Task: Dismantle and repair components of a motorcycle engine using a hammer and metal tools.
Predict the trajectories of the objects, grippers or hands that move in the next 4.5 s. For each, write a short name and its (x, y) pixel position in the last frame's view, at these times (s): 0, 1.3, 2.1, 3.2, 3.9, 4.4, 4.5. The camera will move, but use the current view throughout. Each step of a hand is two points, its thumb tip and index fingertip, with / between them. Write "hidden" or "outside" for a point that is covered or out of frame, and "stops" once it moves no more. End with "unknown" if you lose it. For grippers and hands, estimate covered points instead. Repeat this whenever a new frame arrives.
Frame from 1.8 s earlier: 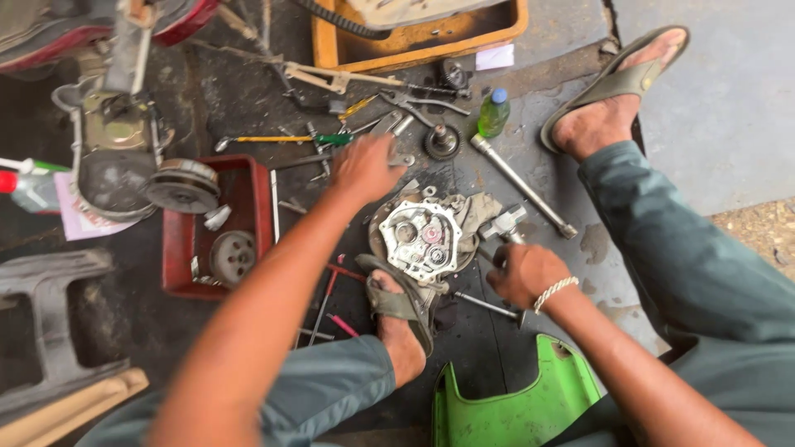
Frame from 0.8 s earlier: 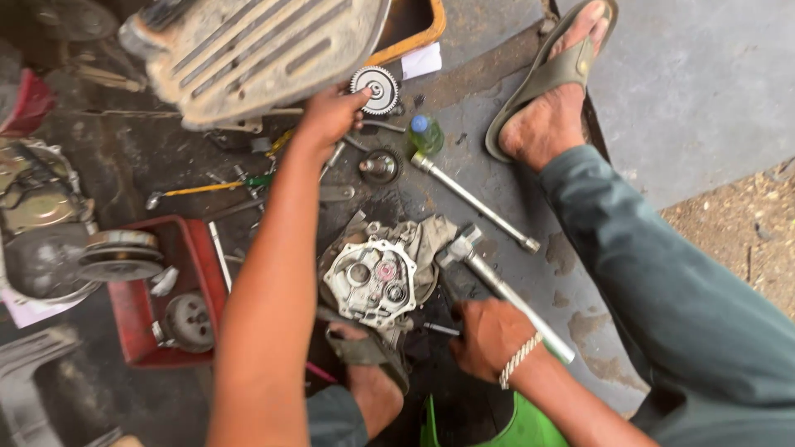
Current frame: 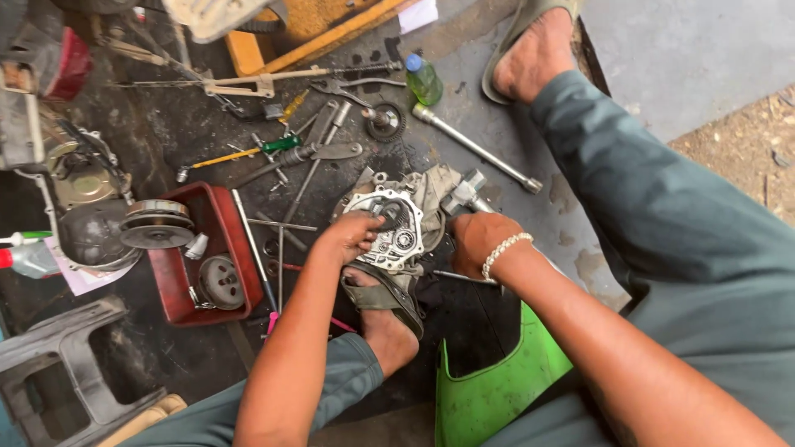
metal-handled hammer: (477, 204) (477, 204) (477, 204) (477, 204) (451, 248) (437, 238) (441, 237)
long steel axle bolt: hidden hidden (407, 206) (431, 205) (383, 197) stops
left hand: (384, 219)/(376, 222) (389, 216)/(379, 207) (403, 219)/(400, 212) (400, 225)/(390, 216) (396, 216)/(388, 207) stops
right hand: (458, 254)/(467, 241) (468, 255)/(473, 240) (454, 220)/(454, 201) (503, 243)/(517, 230) (402, 225)/(430, 225) (396, 222)/(420, 211) (399, 221)/(422, 211)

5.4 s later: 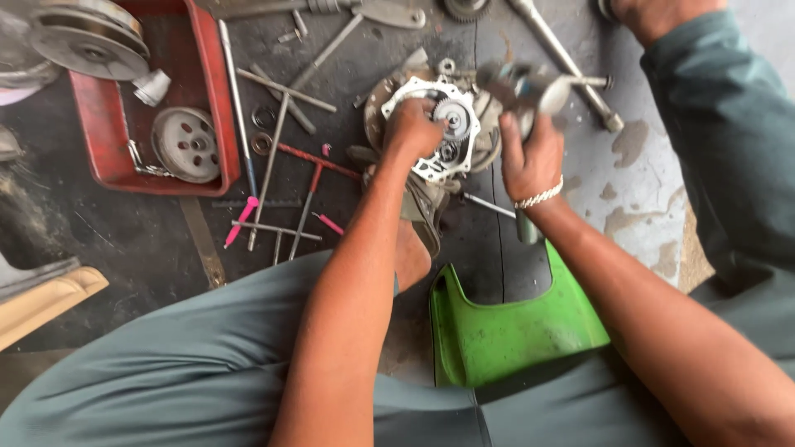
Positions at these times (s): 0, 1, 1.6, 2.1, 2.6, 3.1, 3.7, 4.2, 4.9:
large steel gear: (451, 119) (453, 121) (450, 118) (451, 125) (419, 100) (383, 88) (389, 90) (412, 99) (419, 108)
metal-handled hammer: (527, 143) (498, 147) (500, 131) (502, 134) (549, 142) (528, 155) (531, 155) (508, 151) (448, 135)
aluminium gearbox casing: (431, 127) (431, 127) (431, 127) (431, 127) (409, 121) (389, 115) (394, 118) (398, 125) (391, 137)
left hand: (448, 122)/(436, 109) (449, 124)/(438, 111) (447, 124)/(436, 111) (446, 125)/(435, 113) (403, 97)/(406, 93) (365, 92)/(372, 93) (373, 91)/(380, 91) (403, 98)/(407, 98) (415, 106)/(410, 97)
right hand: (495, 118)/(512, 119) (479, 138)/(502, 129) (481, 134)/(508, 135) (485, 130)/(511, 136) (519, 125)/(542, 134) (501, 147)/(531, 148) (506, 146)/(537, 148) (484, 144)/(515, 148) (442, 122)/(477, 122)

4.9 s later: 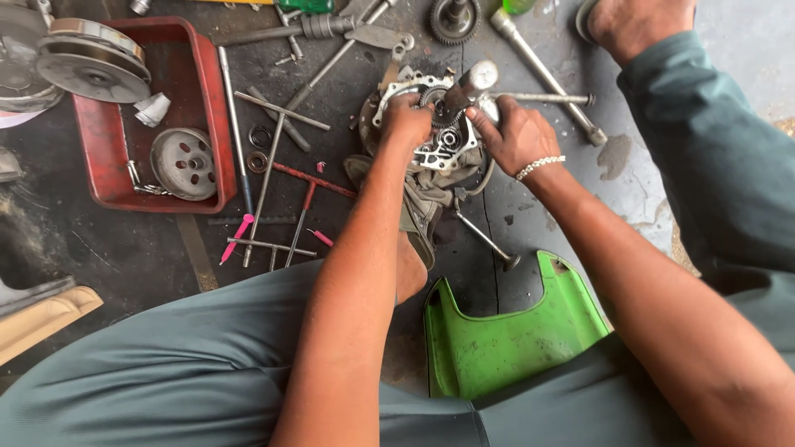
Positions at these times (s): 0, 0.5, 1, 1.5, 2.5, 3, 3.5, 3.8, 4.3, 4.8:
large steel gear: (439, 106) (442, 111) (440, 95) (441, 101) (441, 109) (440, 123) (436, 110) (441, 117) (438, 118) (426, 118)
metal-handled hammer: (488, 109) (487, 106) (504, 83) (488, 95) (474, 104) (477, 111) (511, 150) (550, 175) (555, 168) (555, 168)
aluminium gearbox casing: (426, 120) (430, 123) (422, 116) (422, 116) (422, 116) (422, 116) (422, 116) (417, 127) (411, 127) (388, 123)
left hand: (433, 104)/(427, 98) (434, 105)/(425, 97) (434, 100)/(420, 92) (434, 104)/(421, 98) (437, 113)/(431, 104) (432, 111)/(421, 104) (429, 107)/(418, 103) (404, 105)/(385, 91) (397, 126)/(370, 98) (398, 130)/(376, 98)
right hand: (468, 110)/(497, 113) (464, 106)/(494, 110) (470, 93)/(494, 92) (464, 100)/(489, 98) (455, 110)/(486, 115) (457, 109)/(485, 110) (474, 107)/(496, 120) (513, 142)/(541, 153) (424, 147)/(441, 78) (437, 142)/(437, 92)

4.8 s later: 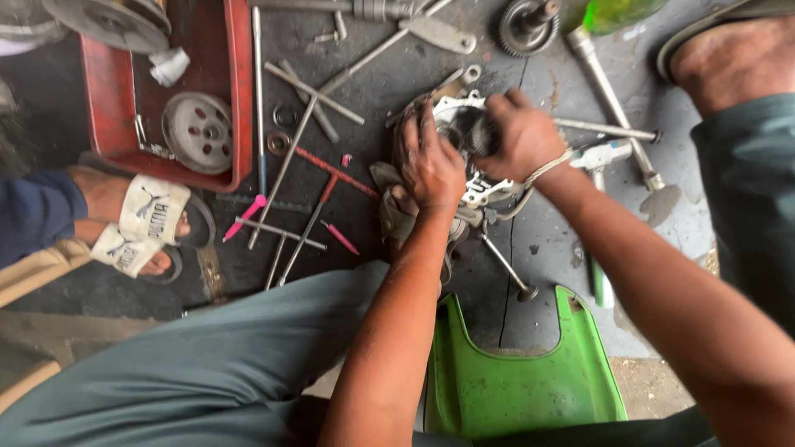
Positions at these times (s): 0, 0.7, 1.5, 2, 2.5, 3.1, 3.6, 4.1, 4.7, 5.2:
large steel gear: (473, 129) (536, 135) hidden hidden hidden hidden hidden hidden (531, 142) hidden
aluminium gearbox casing: (457, 149) (462, 148) (450, 147) (434, 149) (434, 150) (430, 151) (433, 150) (430, 150) (442, 156) (451, 151)
small pinion shaft: hidden hidden hidden hidden hidden hidden (468, 138) (470, 134) (502, 141) (528, 146)
right hand: (480, 158)/(493, 103) (518, 147)/(542, 107) (480, 139)/(498, 125) (492, 126)/(474, 124) (480, 149)/(476, 132) (477, 153)/(463, 133) (469, 154)/(464, 126) (485, 144)/(463, 134) unknown

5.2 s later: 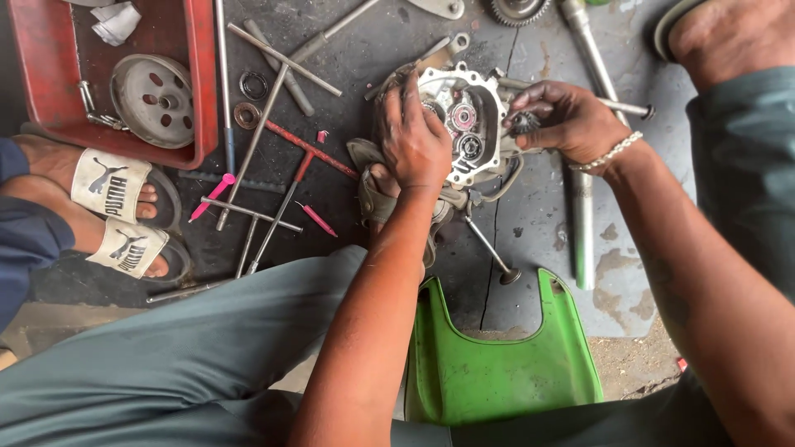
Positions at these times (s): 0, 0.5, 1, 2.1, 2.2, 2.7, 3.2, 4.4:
large steel gear: hidden hidden hidden (527, 118) (526, 119) (528, 114) (544, 90) outside
aluminium gearbox casing: (453, 125) (452, 124) (453, 124) (453, 126) (451, 126) (455, 129) (453, 131) (503, 124)
small pinion shaft: (524, 124) (518, 148) (525, 108) (547, 103) (544, 104) hidden hidden hidden
left hand: (424, 108)/(412, 69) (424, 109)/(410, 70) (423, 108)/(410, 70) (421, 111)/(411, 73) (420, 112)/(409, 74) (427, 110)/(416, 71) (426, 113)/(415, 77) (477, 105)/(463, 59)
right hand: (521, 143)/(514, 112) (517, 173)/(508, 140) (512, 124)/(518, 102) (527, 111)/(540, 92) (526, 114)/(536, 96) (522, 133)/(528, 109) (514, 111)/(537, 81) (612, 30)/outside

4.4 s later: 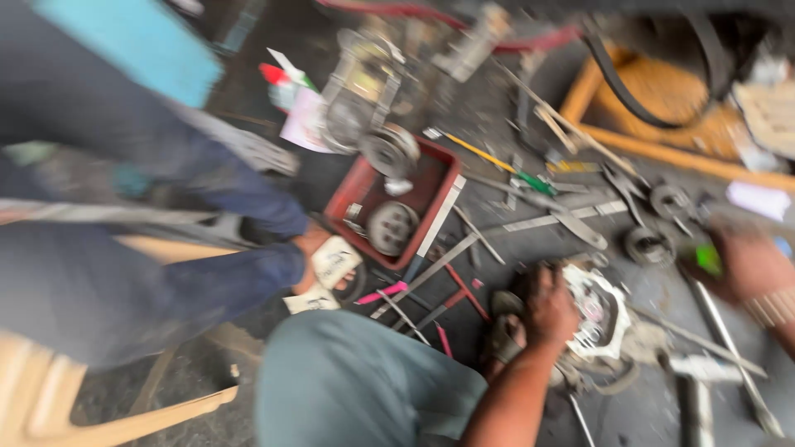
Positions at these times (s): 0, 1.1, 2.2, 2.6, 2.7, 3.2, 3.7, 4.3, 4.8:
metal-handled hammer: (699, 397) (699, 397) (711, 422) (741, 430) (743, 431) (747, 431) (749, 433) outside outside
aluminium gearbox casing: (589, 313) (561, 313) stops
steel punch rod: hidden (121, 124) (680, 325) (653, 319) stops
left hand: (567, 293)/(558, 260) (19, 97)/(33, 108) (762, 354)/(709, 335) (745, 350)/(694, 328) (742, 349)/(693, 328) (744, 350)/(690, 331) (744, 346)/(689, 328) (728, 320)/(703, 314) (725, 323)/(699, 318)
right hand: (681, 264)/(703, 237) (736, 419)/(736, 383) (679, 377)/(682, 351) (694, 386)/(694, 369) (695, 387)/(695, 370) (695, 384)/(692, 371) (697, 386)/(697, 371) (769, 411)/(777, 403) (759, 370)/(772, 328)

